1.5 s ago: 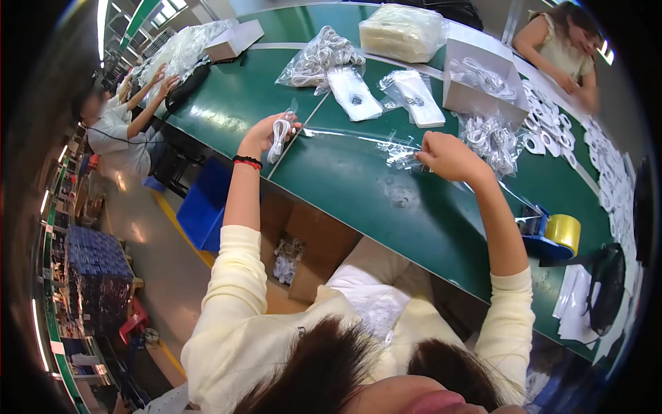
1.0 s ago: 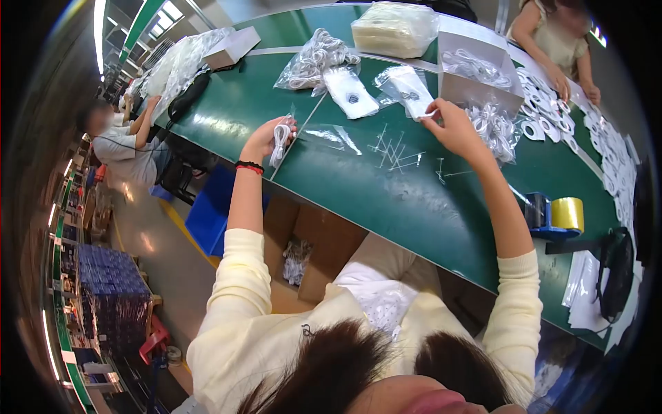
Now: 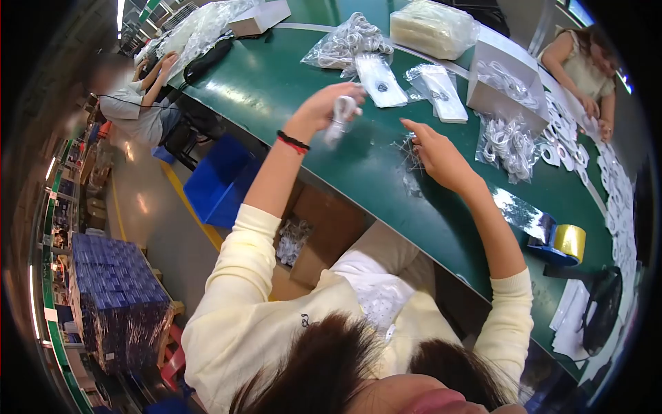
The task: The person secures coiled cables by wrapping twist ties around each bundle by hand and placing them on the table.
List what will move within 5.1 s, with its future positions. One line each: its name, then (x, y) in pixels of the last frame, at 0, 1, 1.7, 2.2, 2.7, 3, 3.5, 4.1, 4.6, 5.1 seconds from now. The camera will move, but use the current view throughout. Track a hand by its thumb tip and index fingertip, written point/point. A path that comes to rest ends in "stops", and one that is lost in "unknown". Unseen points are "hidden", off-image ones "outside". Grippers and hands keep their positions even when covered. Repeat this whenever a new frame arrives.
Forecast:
coiled white cable in clear bag: (339, 118) (471, 119) (466, 129) (465, 123) (457, 107) (521, 81) hidden hidden hidden hidden
coiled white cable in clear bag: hidden hidden hidden hidden hidden hidden hidden (500, 133) (452, 118) (463, 125)
left hand: (358, 88)/(364, 92) (463, 88)/(466, 87) (456, 90)/(460, 84) (456, 90)/(458, 88) (446, 80)/(440, 73) (375, 110)/(361, 91) (328, 120)/(320, 102) (382, 84)/(380, 78) (453, 91)/(460, 91) (471, 116)/(477, 109)
right hand: (418, 148)/(406, 124) (492, 95)/(490, 96) (497, 101)/(489, 95) (488, 111)/(482, 99) (452, 128)/(451, 123) (511, 67)/(506, 68) (439, 123)/(446, 108) (492, 138)/(504, 125) (463, 123)/(471, 99) (502, 96)/(499, 93)

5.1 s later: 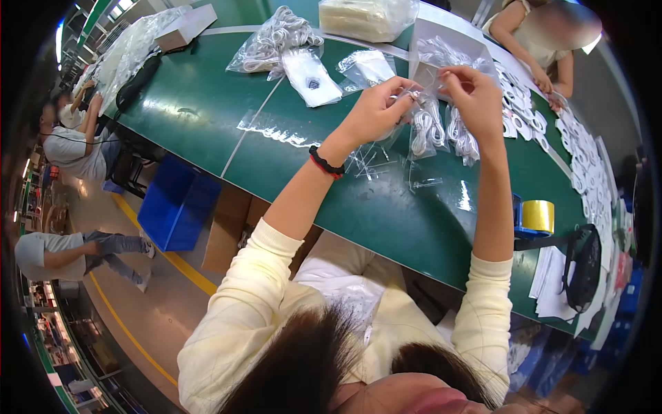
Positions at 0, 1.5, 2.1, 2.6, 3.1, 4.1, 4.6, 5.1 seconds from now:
coiled white cable in clear bag: (403, 110) (402, 112) (400, 102) (401, 102) (400, 102) (365, 78) stops
left hand: (411, 98)/(418, 91) (409, 90)/(408, 88) (406, 88)/(410, 79) (410, 93)/(413, 85) (405, 89)/(408, 81) (349, 57)/(347, 56) stops
right hand: (445, 72)/(441, 70) (434, 77)/(435, 69) (425, 80)/(423, 71) (432, 78)/(434, 71) (424, 82)/(426, 68) (385, 146)/(379, 141) (393, 140)/(379, 127) (383, 146)/(378, 135)

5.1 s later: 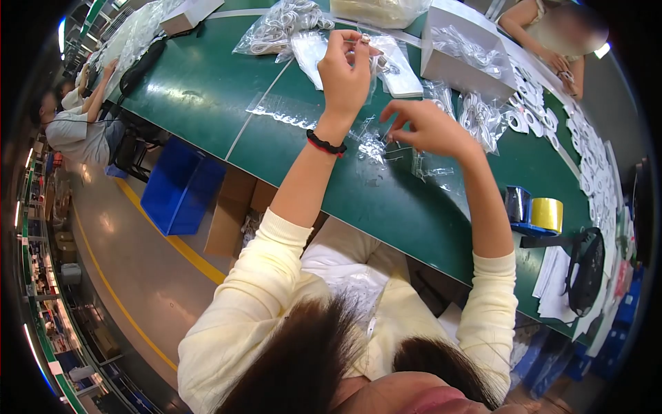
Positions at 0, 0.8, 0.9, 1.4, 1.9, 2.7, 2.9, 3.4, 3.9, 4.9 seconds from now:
coiled white cable in clear bag: (380, 62) (379, 63) (378, 63) (394, 79) (402, 101) (414, 97) (405, 92) hidden hidden hidden
left hand: (365, 39)/(361, 39) (366, 41)/(362, 39) (367, 40)/(363, 38) (396, 56)/(391, 52) (398, 53)/(397, 51) (408, 68)/(406, 56) (400, 60)/(394, 48) (394, 55)/(391, 39) (384, 71)/(380, 60) (416, 82)/(411, 84)
right hand: (395, 132)/(389, 121) (402, 137)/(395, 119) (402, 136)/(394, 119) (410, 80)/(413, 74) (436, 64)/(431, 59) (442, 74)/(434, 64) (412, 111)/(409, 97) (449, 64)/(450, 55) (417, 70)/(419, 64) (448, 85)/(458, 69)

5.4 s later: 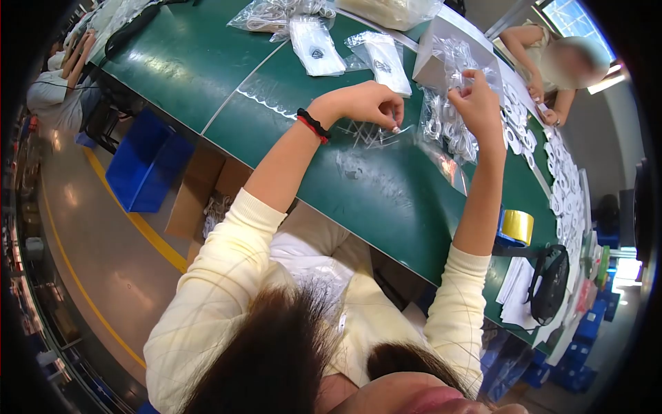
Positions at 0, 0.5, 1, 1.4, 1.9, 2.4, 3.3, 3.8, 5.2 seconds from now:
coiled white cable in clear bag: (455, 83) (410, 97) (400, 99) (405, 104) (410, 107) (378, 66) (368, 63) (367, 63) (408, 92)
left hand: (395, 127)/(398, 124) (400, 64)/(406, 59) (414, 72)/(414, 66) (416, 78)/(421, 72) (422, 83)/(428, 76) (372, 31)/(376, 30) (362, 25)/(364, 25) (360, 27)/(363, 25) (404, 55)/(412, 50)
right hand: (449, 90)/(461, 75) (408, 93)/(419, 73) (422, 69)/(426, 56) (431, 75)/(431, 68) (457, 66)/(460, 60) (391, 116)/(385, 108) (382, 131)/(374, 124) (386, 124)/(374, 119) (440, 65)/(434, 63)

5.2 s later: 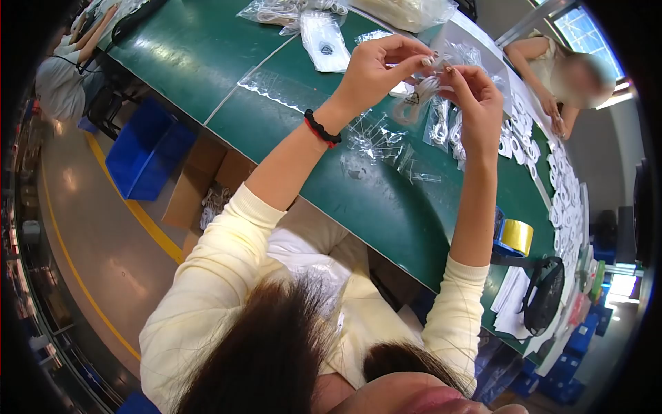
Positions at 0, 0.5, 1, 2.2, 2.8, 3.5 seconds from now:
coiled white cable in clear bag: (419, 96) (423, 110) (421, 95) hidden hidden hidden
right hand: (453, 71)/(447, 68) (467, 81)/(458, 73) (427, 92)/(421, 87) (555, 113)/(558, 88) unknown

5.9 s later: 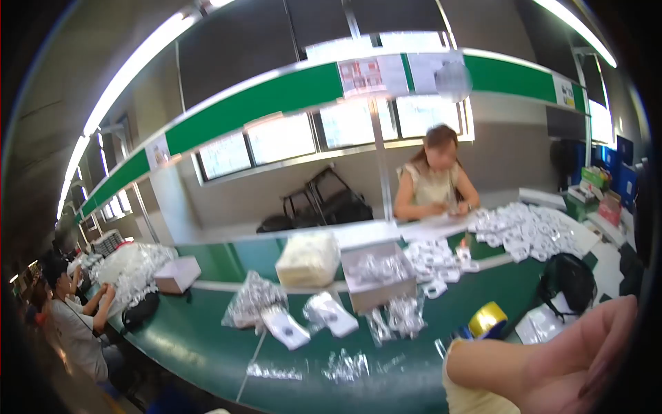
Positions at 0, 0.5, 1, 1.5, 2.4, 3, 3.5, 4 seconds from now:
coiled white cable in clear bag: (378, 326) (378, 326) (378, 326) (378, 326) (373, 326) (332, 336) (334, 329) (332, 323)

